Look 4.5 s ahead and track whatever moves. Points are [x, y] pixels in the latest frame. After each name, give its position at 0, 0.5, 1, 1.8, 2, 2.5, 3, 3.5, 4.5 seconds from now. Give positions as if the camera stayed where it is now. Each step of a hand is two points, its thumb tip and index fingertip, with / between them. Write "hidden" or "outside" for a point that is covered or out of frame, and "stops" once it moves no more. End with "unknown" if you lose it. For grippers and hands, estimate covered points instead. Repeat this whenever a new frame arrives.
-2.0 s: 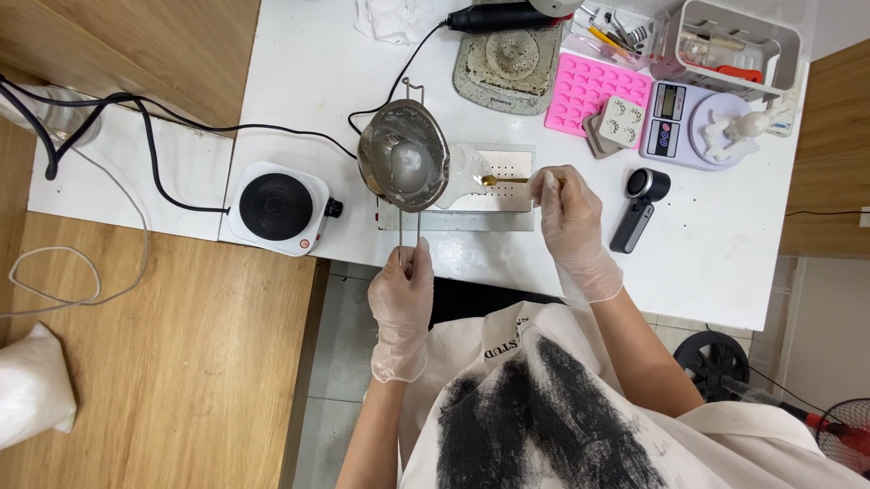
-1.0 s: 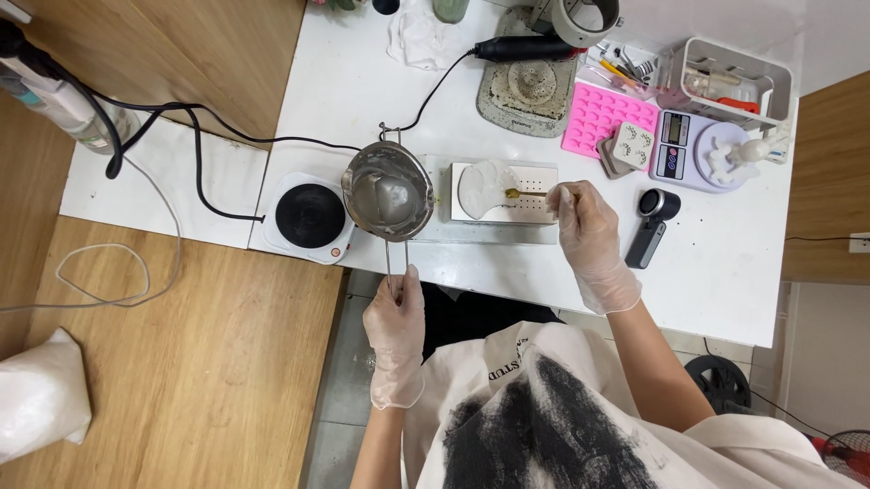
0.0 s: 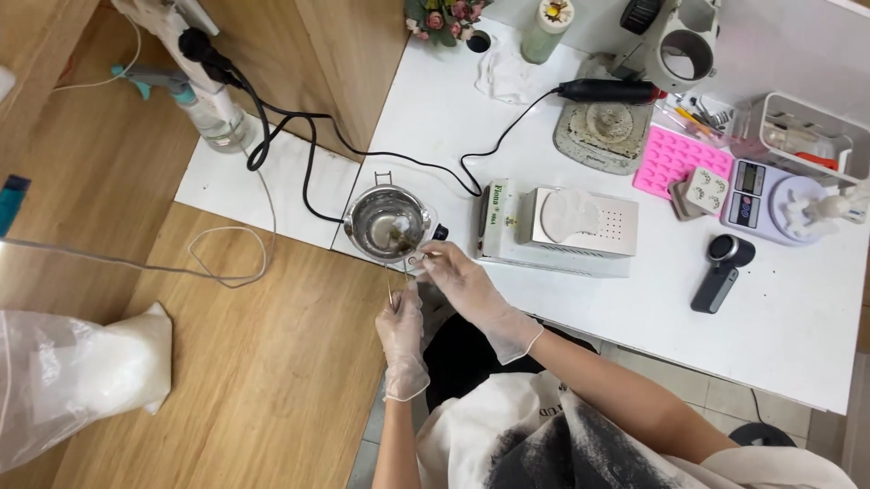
steel melting pot with wire handle: [387, 224] [400, 211] [421, 212] stops
small gold spoon: [412, 249] [418, 226] stops
black handheld fan: [720, 270] [720, 270] [720, 270] [726, 265] [729, 240] [736, 223] [675, 208] [663, 207] [813, 218]
flat box stacked with perforated plate and white mold: [557, 228] [557, 228] [557, 228] [557, 228] [557, 228] [557, 228] [557, 220] [573, 233] [640, 252]
left hand: [413, 285]/[418, 306] [411, 283]/[393, 280] [498, 265]/[506, 268] [769, 320]/[772, 322] [669, 293]/[666, 295] [575, 228]/[549, 228] [505, 188]/[475, 195] [535, 199]/[506, 199] [617, 229]/[575, 221]
right hand: [431, 262]/[424, 252] [529, 298]/[518, 282] [693, 283]/[682, 281] [729, 270]/[726, 275] [740, 244]/[728, 244] [745, 231]/[727, 224] [668, 214]/[657, 207] [655, 208]/[640, 206] [821, 238]/[837, 209]

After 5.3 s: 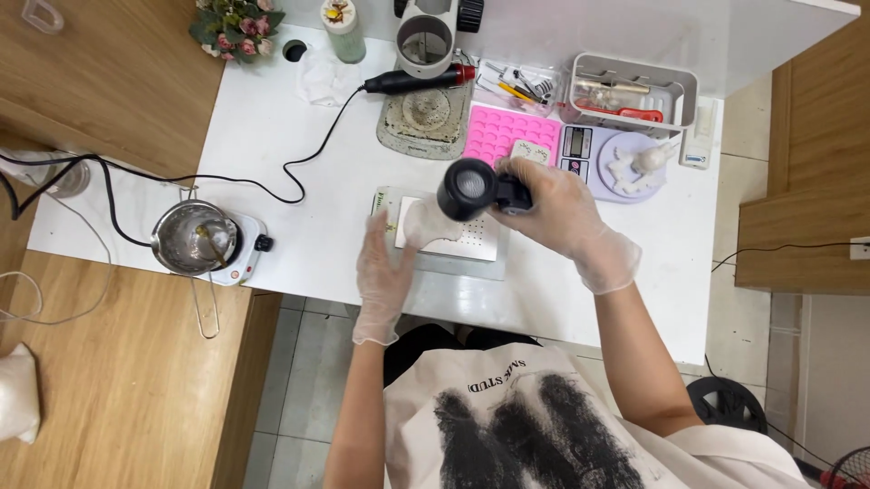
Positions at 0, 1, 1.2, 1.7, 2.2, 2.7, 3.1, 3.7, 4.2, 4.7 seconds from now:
black handheld fan: [492, 192] [509, 207] [510, 203] [501, 225] [480, 186] [467, 201] [494, 214] [494, 209] [487, 231] [484, 231]
left hand: [412, 238]/[381, 208] [445, 255]/[405, 195] [443, 250]/[406, 192] stops
right hand: [491, 203]/[508, 169] [498, 230]/[516, 201] [496, 221]/[516, 192] [495, 241]/[510, 212] [475, 212]/[492, 183] [469, 214]/[480, 182] [484, 238]/[499, 212] [488, 233]/[495, 204] stops

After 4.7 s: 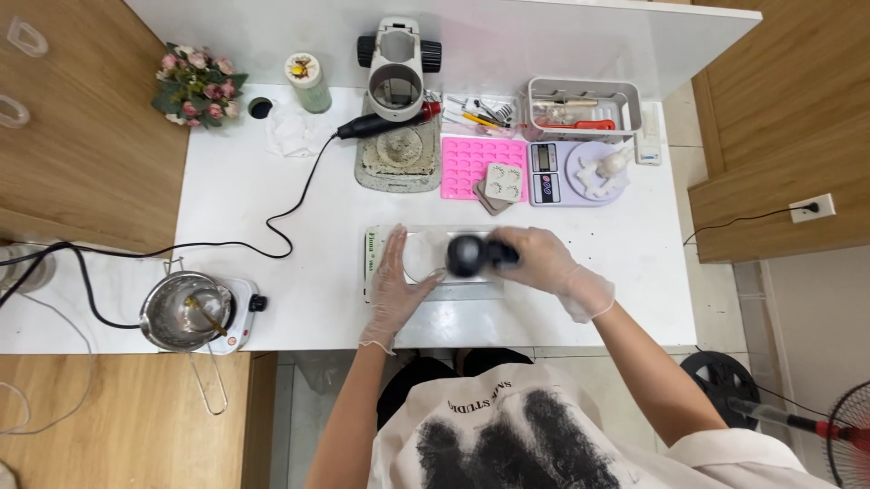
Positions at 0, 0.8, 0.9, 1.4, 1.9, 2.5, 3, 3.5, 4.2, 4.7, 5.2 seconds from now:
black handheld fan: [484, 254] [481, 233] [466, 258] [470, 246] [471, 252] [467, 257] [450, 253] [431, 272] [453, 269] [476, 265] [472, 257]
left hand: [442, 277]/[401, 230] [437, 278]/[399, 229] [435, 278]/[397, 228] [432, 279]/[396, 229] [427, 279]/[391, 226] [426, 279]/[389, 225] [424, 279]/[390, 225] [424, 281]/[391, 227] [431, 278]/[390, 225] stops
right hand: [492, 256]/[495, 228] [474, 262]/[483, 234] [473, 266]/[481, 239] [451, 264]/[477, 250] [433, 278]/[461, 259] [429, 281]/[453, 266] [421, 285]/[444, 265] [410, 294]/[434, 274] [437, 293]/[460, 275] [449, 277]/[471, 269] [438, 275]/[462, 265]

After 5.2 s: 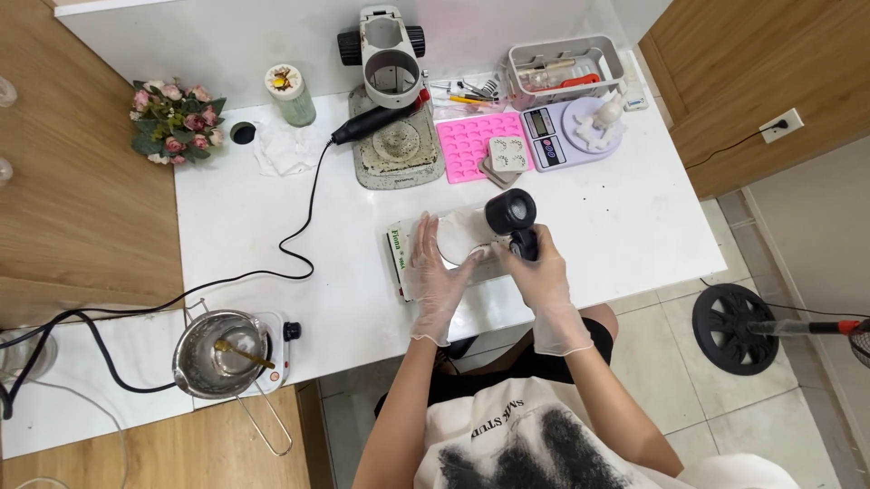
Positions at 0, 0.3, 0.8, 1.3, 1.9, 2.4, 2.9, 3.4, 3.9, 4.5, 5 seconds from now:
black handheld fan: [519, 228] [521, 229] [533, 232] [504, 233] [502, 230] [518, 226] [527, 236] [506, 238] [500, 246] [492, 231] [490, 235]
right hand: [492, 254]/[510, 239] [492, 250]/[510, 238] [504, 263]/[524, 241] [484, 268]/[498, 244] [478, 262]/[496, 240] [497, 259]/[511, 240] [506, 254]/[521, 243] [489, 261]/[502, 241] [483, 270]/[498, 251] [467, 259]/[486, 237] [484, 245]/[498, 230]

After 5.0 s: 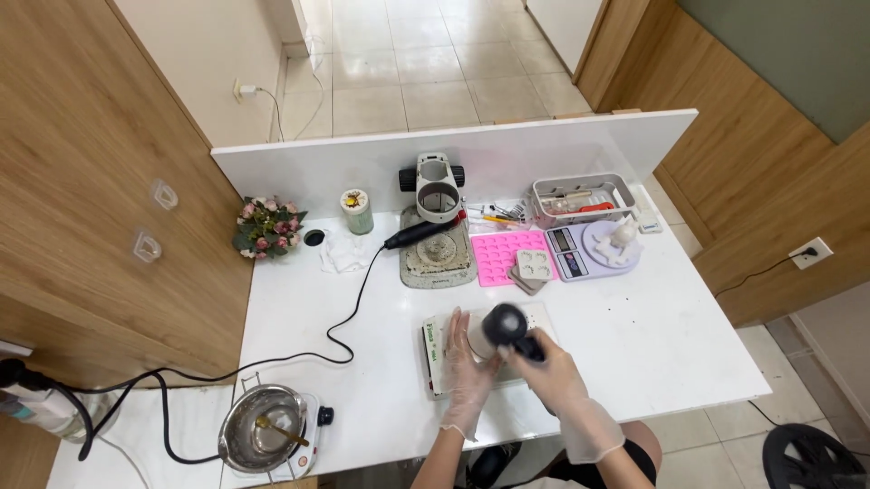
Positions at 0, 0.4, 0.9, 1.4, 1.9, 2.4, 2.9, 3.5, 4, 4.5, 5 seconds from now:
black handheld fan: [519, 338] [530, 331] [517, 346] [515, 352] [514, 358] [539, 343] [536, 345] [539, 338] [517, 351] [518, 354] [545, 340]
right hand: [514, 346]/[527, 335] [509, 350]/[521, 343] [505, 360]/[518, 352] [504, 363]/[518, 345] [502, 366]/[517, 354] [520, 351]/[533, 347] [511, 356]/[520, 351] [514, 351]/[524, 344] [505, 364]/[513, 356] [509, 359]/[519, 352] [521, 347]/[531, 345]

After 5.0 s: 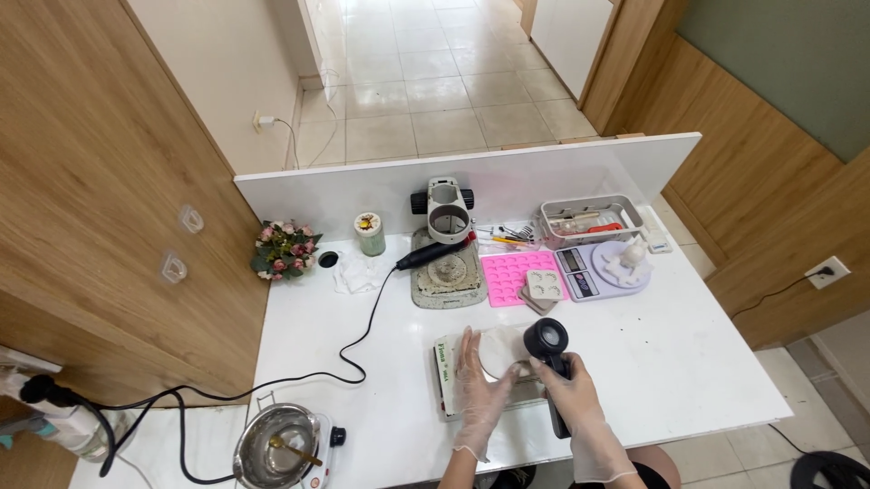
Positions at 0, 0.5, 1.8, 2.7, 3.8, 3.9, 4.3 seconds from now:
black handheld fan: [553, 360] [528, 369] [538, 369] [556, 360] [555, 367] [562, 356] [547, 364]
right hand: [530, 368]/[540, 366] [516, 381]/[524, 373] [524, 370]/[532, 358] [543, 359]/[545, 351] [528, 374]/[532, 367] [545, 352]/[548, 357] [528, 359]/[534, 354]

